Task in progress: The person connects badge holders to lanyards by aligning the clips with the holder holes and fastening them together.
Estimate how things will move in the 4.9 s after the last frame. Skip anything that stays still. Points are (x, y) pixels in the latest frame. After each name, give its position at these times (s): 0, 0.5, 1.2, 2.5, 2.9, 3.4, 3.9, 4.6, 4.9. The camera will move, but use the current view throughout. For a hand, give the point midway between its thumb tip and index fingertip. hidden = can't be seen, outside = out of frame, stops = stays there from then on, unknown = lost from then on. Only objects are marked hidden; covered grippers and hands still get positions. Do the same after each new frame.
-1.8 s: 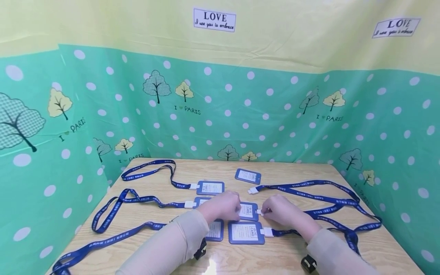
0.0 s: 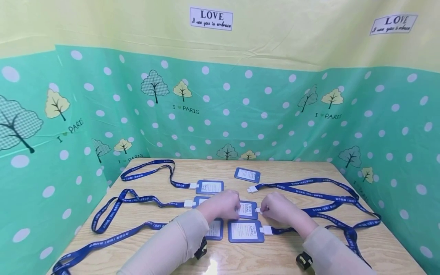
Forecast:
blue lanyard with white clip: (323, 209) (322, 209) (322, 208) (320, 209) (320, 209) (320, 209) (318, 208) (320, 207) (316, 198)
left hand: (236, 218) (237, 218) (237, 218) (237, 217) (237, 217) (237, 217) (238, 218) (242, 212) (242, 201)
right hand: (259, 216) (259, 215) (259, 215) (258, 215) (256, 215) (256, 215) (257, 216) (259, 208) (258, 197)

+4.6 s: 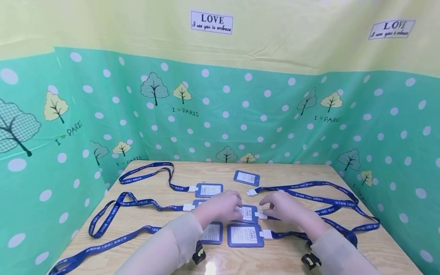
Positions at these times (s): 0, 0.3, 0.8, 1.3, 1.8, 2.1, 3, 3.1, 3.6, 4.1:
left hand: (242, 215) (242, 204) (240, 178) (235, 165) (230, 167) (229, 171) (231, 182) (231, 183) (231, 185) (229, 186)
right hand: (259, 211) (258, 200) (263, 178) (266, 166) (257, 175) (254, 179) (249, 192) (249, 193) stops

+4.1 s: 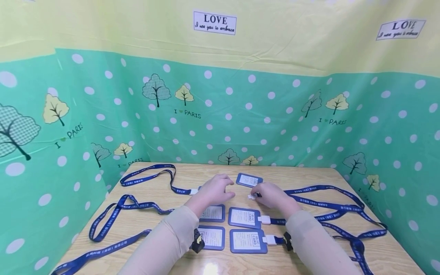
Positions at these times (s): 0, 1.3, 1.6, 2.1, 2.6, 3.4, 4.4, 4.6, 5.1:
blue badge holder: (249, 181) (249, 181) (249, 181) (249, 181) (250, 181) (250, 181) (246, 189) stops
blue lanyard with white clip: (315, 188) (322, 189) stops
left hand: (232, 190) (242, 199) (241, 199) (238, 185) (242, 183) (246, 192) (235, 206) (235, 209) (237, 200)
right hand: (250, 199) (264, 203) stops

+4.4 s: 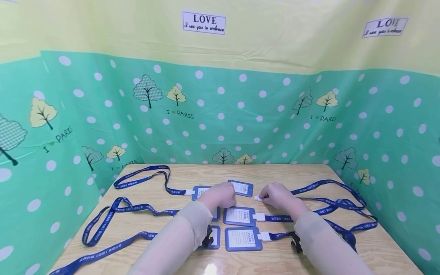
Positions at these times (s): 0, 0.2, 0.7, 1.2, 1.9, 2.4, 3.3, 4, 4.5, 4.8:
left hand: (230, 205) (229, 207) (232, 198) (234, 190) (230, 200) stops

